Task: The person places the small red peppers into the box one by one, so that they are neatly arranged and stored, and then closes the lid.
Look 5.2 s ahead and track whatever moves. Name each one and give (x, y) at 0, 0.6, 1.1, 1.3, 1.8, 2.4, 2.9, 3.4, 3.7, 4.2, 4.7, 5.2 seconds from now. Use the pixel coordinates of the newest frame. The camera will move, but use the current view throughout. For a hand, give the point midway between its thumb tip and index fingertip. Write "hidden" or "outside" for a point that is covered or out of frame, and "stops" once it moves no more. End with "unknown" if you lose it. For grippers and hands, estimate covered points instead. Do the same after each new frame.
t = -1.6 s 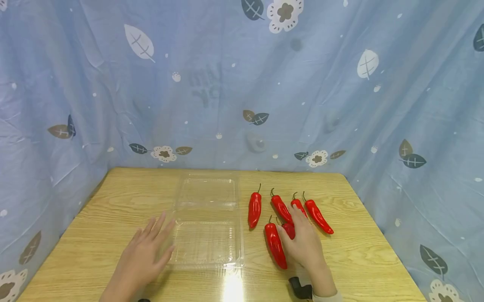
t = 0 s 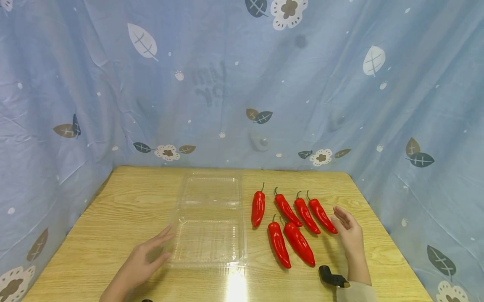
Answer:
red chili pepper: (321, 216) (321, 216) (320, 214) (321, 214) (321, 214) (327, 212) (322, 209) (311, 209) (304, 209) (287, 208) (263, 213) (238, 223)
right hand: (336, 212) (328, 212) (324, 216) (324, 217) (325, 216) (332, 213) (328, 213) (318, 213) (311, 211) (294, 212) (271, 217) (245, 226)

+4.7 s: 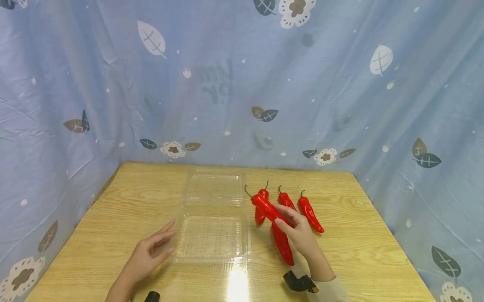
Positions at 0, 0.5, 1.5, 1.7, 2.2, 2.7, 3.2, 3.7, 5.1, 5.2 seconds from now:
red chili pepper: (268, 211) (243, 220) (218, 230) (215, 234) (212, 244) (209, 248) stops
right hand: (276, 214) (249, 223) (220, 232) (217, 235) (213, 244) (211, 250) (212, 252) (211, 251) (249, 214) (255, 212)

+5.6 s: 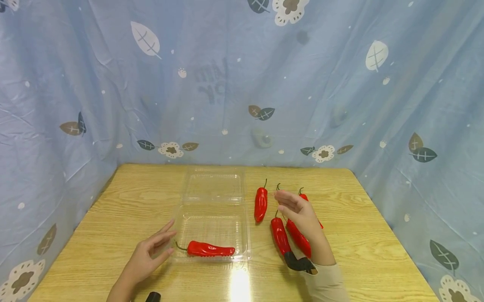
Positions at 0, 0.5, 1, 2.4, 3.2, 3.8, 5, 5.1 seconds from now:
right hand: (279, 201) (306, 199) (312, 205) (311, 212) (312, 214) (317, 214) (318, 206) (315, 205)

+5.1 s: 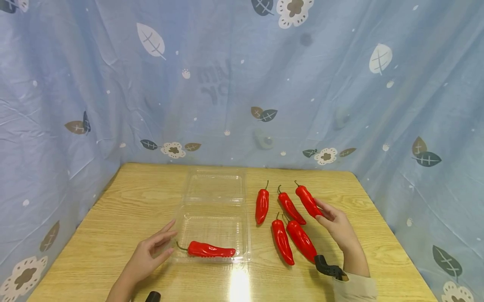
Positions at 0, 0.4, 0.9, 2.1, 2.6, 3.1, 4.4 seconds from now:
red chili pepper: (309, 202) (297, 204) (280, 208) (235, 216) (221, 216) (213, 223) (214, 232)
right hand: (317, 208) (305, 210) (287, 213) (242, 220) (228, 220) (220, 225) (220, 234)

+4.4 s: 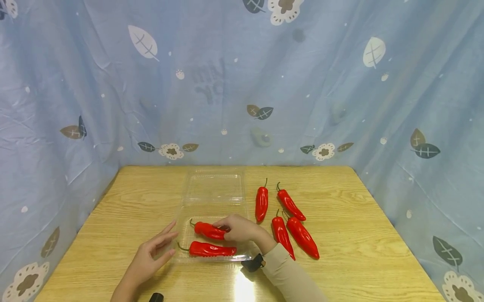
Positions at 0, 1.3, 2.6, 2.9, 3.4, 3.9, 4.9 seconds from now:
right hand: (220, 233) (218, 235) (225, 215) (236, 216) (266, 216) (298, 217) (304, 229)

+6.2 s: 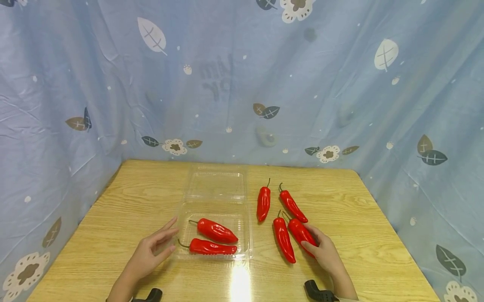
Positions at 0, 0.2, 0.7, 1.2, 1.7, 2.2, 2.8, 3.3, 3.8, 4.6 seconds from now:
plump red chili pepper: (304, 238) (304, 238) (305, 237) (306, 236) (301, 234) (290, 230) (266, 218) (248, 210) (232, 212) (224, 215)
right hand: (304, 233) (304, 234) (305, 233) (306, 230) (302, 230) (292, 225) (266, 215) (246, 207) (230, 209) (220, 214)

